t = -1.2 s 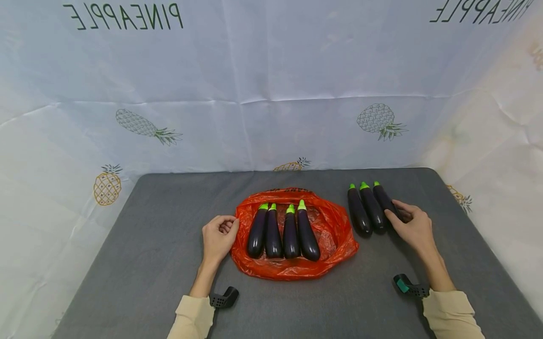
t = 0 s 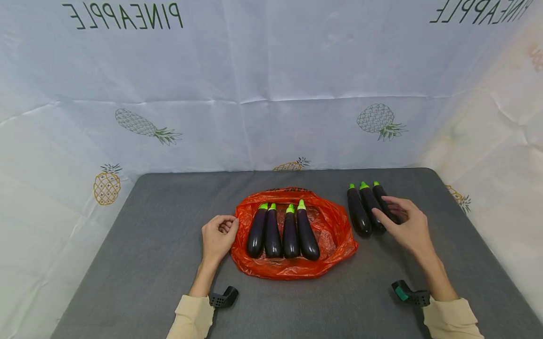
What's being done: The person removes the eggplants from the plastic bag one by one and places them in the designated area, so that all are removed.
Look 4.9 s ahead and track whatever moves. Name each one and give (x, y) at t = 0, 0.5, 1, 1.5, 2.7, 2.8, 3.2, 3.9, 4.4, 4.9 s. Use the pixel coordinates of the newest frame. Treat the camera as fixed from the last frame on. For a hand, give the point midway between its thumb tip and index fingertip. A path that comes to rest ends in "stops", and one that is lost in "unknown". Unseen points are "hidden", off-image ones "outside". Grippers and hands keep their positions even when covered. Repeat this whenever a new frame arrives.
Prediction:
right hand: (383, 207) (367, 212) (352, 216) (340, 222) (319, 231) (318, 232) (312, 234) stops

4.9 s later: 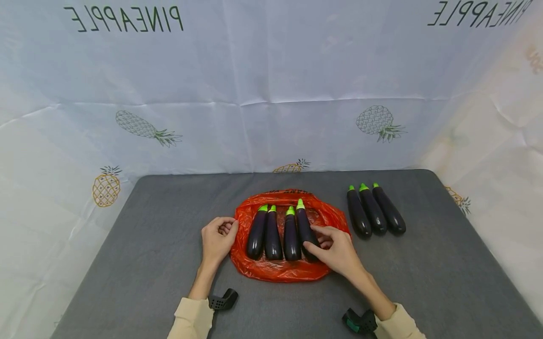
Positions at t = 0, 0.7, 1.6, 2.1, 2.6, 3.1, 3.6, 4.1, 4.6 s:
dark purple eggplant with green stem: (305, 232) (313, 224) (327, 216) (336, 212) (348, 208) (364, 203) (382, 199) (395, 197) (401, 197)
right hand: (309, 239) (317, 231) (331, 225) (341, 220) (356, 217) (374, 212) (391, 206) (404, 202) (413, 202)

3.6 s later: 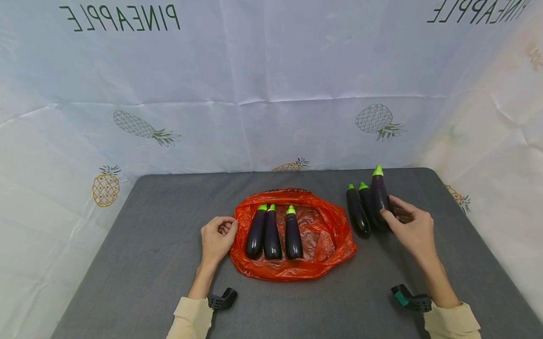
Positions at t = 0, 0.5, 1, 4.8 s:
dark purple eggplant with green stem: (381, 198) (394, 196) (400, 196) (399, 205)
right hand: (390, 205) (404, 201) (413, 201) (405, 209)

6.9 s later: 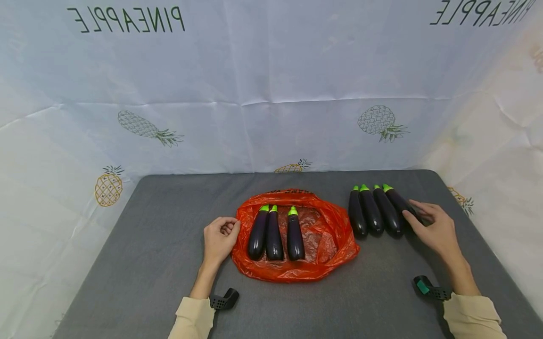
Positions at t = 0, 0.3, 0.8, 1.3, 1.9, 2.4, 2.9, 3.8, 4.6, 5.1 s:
right hand: (412, 210) (408, 208) (393, 207) (376, 209) (360, 213) (348, 215) (336, 220) (312, 230) (299, 237) (296, 238)

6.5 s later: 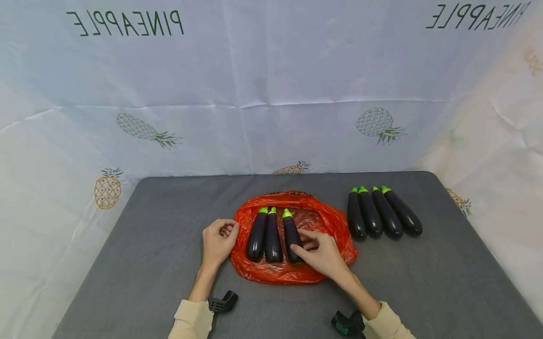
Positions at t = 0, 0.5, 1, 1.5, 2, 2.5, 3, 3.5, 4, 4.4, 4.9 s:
dark purple eggplant with green stem: (292, 237) (297, 235) (305, 228) (319, 221) (333, 216) (344, 212) (355, 208) (370, 204) (389, 198) (401, 197) (412, 196)
right hand: (294, 241) (299, 238) (308, 230) (322, 224) (337, 219) (349, 216) (362, 212) (378, 207) (399, 202) (410, 202) (423, 201)

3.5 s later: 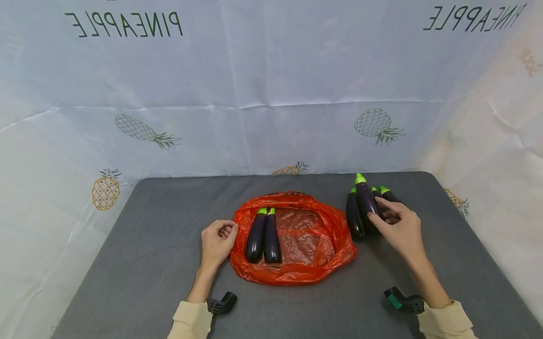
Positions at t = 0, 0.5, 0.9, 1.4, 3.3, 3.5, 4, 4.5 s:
dark purple eggplant with green stem: (368, 204) (388, 199) (399, 197) (410, 197) (411, 205) stops
right hand: (376, 208) (397, 202) (409, 202) (421, 202) stops

